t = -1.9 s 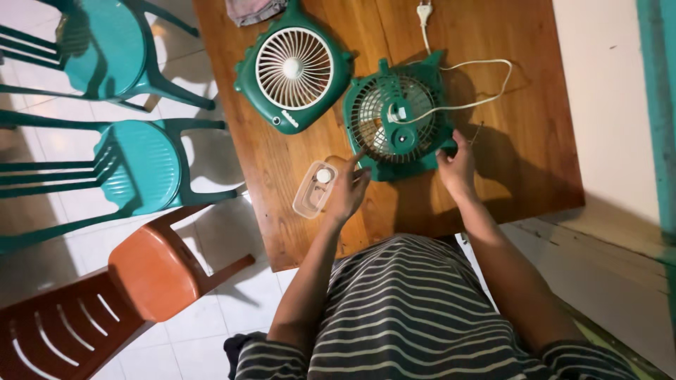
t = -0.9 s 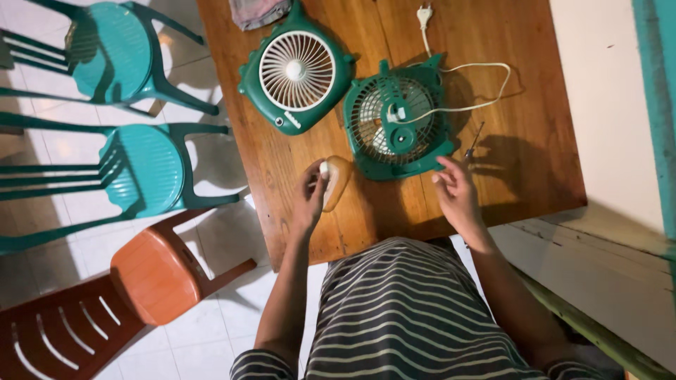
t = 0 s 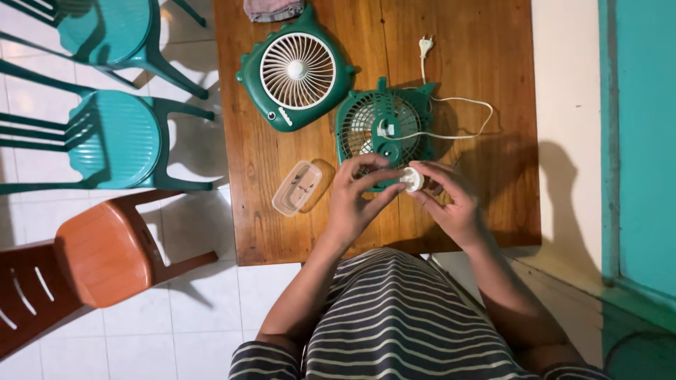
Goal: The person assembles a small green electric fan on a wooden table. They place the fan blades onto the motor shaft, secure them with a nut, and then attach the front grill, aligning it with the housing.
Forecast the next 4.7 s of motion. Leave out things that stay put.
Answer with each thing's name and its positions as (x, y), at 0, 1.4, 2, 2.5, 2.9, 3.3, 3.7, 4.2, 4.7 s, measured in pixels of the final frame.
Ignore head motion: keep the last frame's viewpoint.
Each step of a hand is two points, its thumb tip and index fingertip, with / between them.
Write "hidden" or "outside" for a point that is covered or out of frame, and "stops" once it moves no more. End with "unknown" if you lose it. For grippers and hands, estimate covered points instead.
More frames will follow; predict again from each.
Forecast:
white round knob: (412, 179) (428, 172) (431, 166) (418, 160) (414, 160) (411, 159) (414, 157) (420, 152) (423, 151)
left hand: (399, 190)/(397, 174) (397, 191)/(367, 145) (396, 201)/(362, 160) stops
right hand: (412, 193)/(418, 166) (434, 185)/(431, 168) (432, 177)/(432, 157) (417, 173)/(418, 153) (413, 170)/(415, 154) (409, 172)/(416, 151) (413, 169)/(415, 152) (425, 163)/(420, 146) (426, 165)/(427, 144)

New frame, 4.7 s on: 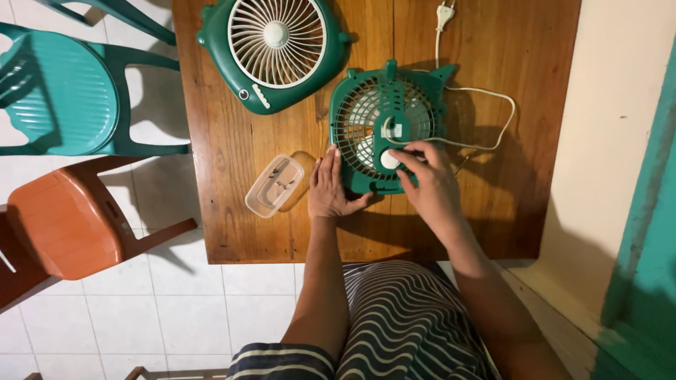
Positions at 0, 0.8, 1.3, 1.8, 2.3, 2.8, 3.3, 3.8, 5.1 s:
white round knob: (390, 159) (383, 158) (380, 161) (386, 161) (389, 161) (389, 162) (387, 160) (384, 162) (372, 159)
right hand: (393, 174)/(395, 151) (385, 174)/(387, 153) (382, 173)/(394, 155) (395, 173)/(388, 152) (390, 175)/(398, 157) (386, 177)/(393, 152) (388, 176)/(390, 148) (385, 178)/(386, 148) (366, 169)/(383, 155)

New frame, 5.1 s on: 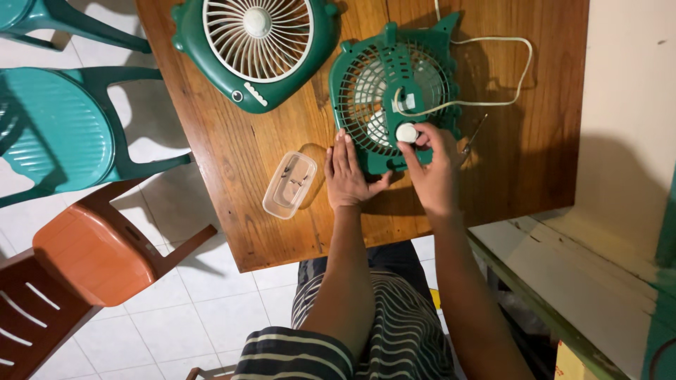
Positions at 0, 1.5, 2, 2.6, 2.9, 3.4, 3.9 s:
white round knob: (407, 133) (414, 79) (411, 75) (411, 70) (417, 70) stops
white power cord with plug: (525, 72) (525, 72) (525, 72) (525, 72) (525, 72) (525, 72) (486, 101)
left hand: (390, 173)/(344, 135) (375, 160)/(366, 135) (374, 160)/(363, 133) (375, 162)/(362, 134) (378, 158)/(344, 131) (396, 131)/(356, 102) (394, 134)/(358, 104)
right hand: (400, 145)/(417, 126) (400, 97)/(425, 76) (409, 94)/(415, 65) (410, 86)/(422, 65) (422, 78)/(428, 62) (462, 96)/(469, 77) (482, 4)/outside

